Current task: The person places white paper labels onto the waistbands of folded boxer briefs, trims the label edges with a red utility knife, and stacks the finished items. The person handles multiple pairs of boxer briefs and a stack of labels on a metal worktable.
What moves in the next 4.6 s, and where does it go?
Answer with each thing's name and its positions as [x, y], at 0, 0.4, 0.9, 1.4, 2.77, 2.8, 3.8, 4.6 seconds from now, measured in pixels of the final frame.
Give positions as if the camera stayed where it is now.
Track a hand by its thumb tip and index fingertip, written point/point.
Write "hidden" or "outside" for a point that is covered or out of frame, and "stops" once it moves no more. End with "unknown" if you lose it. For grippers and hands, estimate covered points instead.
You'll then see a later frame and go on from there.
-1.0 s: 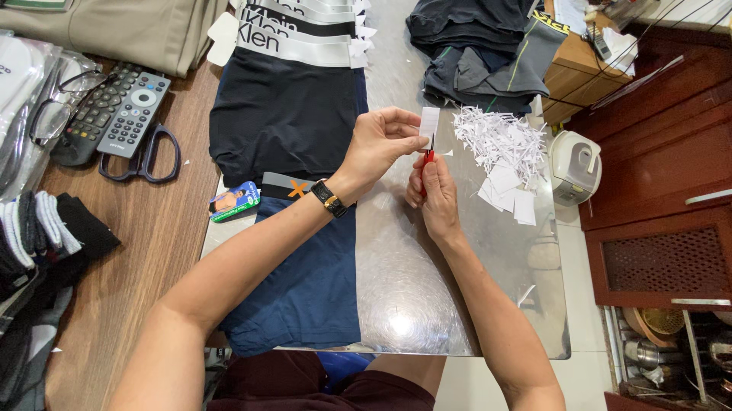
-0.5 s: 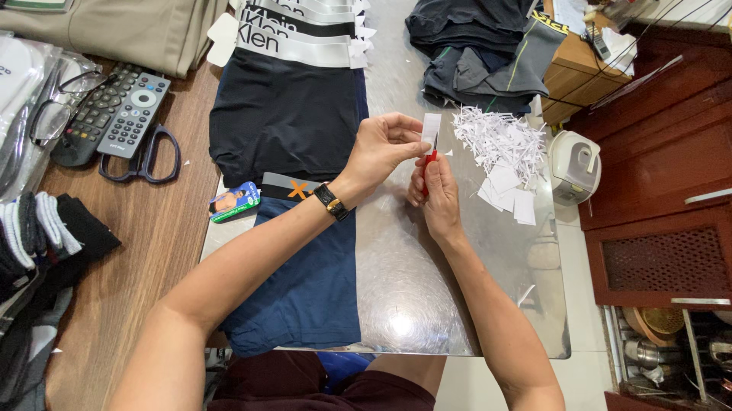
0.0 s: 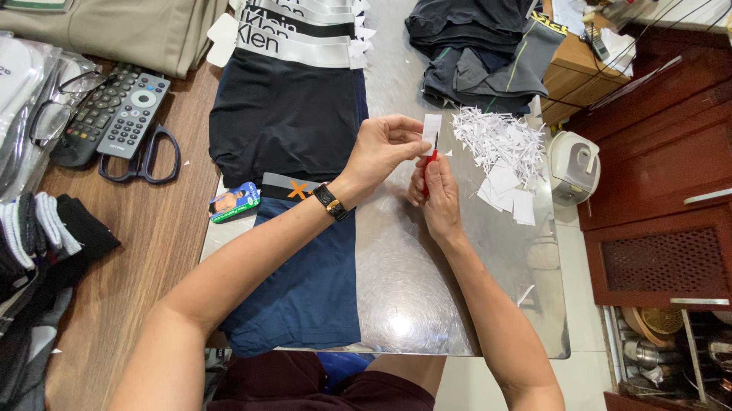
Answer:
white paper label: [431, 131] [429, 135] [429, 138] [428, 141] [428, 149] [428, 149] [419, 132] [419, 132]
red-handled snips: [431, 163] [431, 161] [432, 162] [432, 162] [433, 160] [433, 160] [461, 156] [459, 169]
left hand: [427, 142]/[425, 131] [424, 132]/[428, 134] [425, 136]/[429, 137] [424, 138]/[428, 141] [426, 146]/[428, 148] [425, 146]/[428, 148] [416, 127]/[418, 129] [416, 126]/[419, 130]
right hand: [435, 163]/[418, 165] [435, 163]/[417, 166] [435, 162]/[417, 165] [435, 162]/[416, 163] [438, 161]/[420, 167] [438, 161]/[420, 167] [467, 150]/[472, 133] [468, 155]/[454, 151]

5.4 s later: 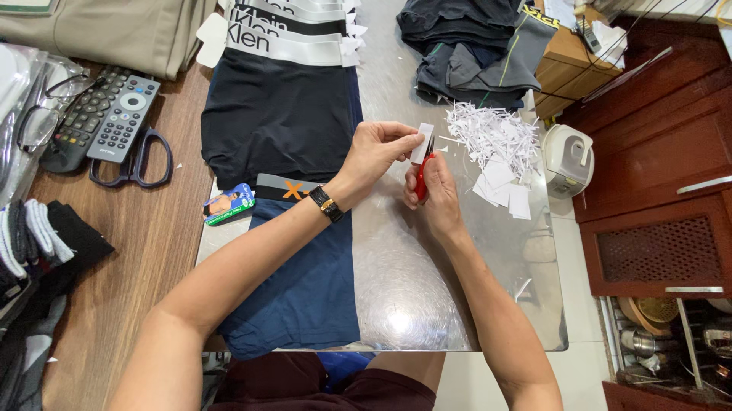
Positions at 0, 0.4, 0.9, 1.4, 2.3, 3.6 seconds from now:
white paper label: [422, 143] [423, 146] [423, 145] [422, 146] [418, 146] [412, 153]
left hand: [418, 138]/[423, 138] [420, 141]/[424, 140] [420, 140]/[424, 140] [420, 140]/[423, 140] [415, 140]/[419, 141] [411, 148]/[411, 151]

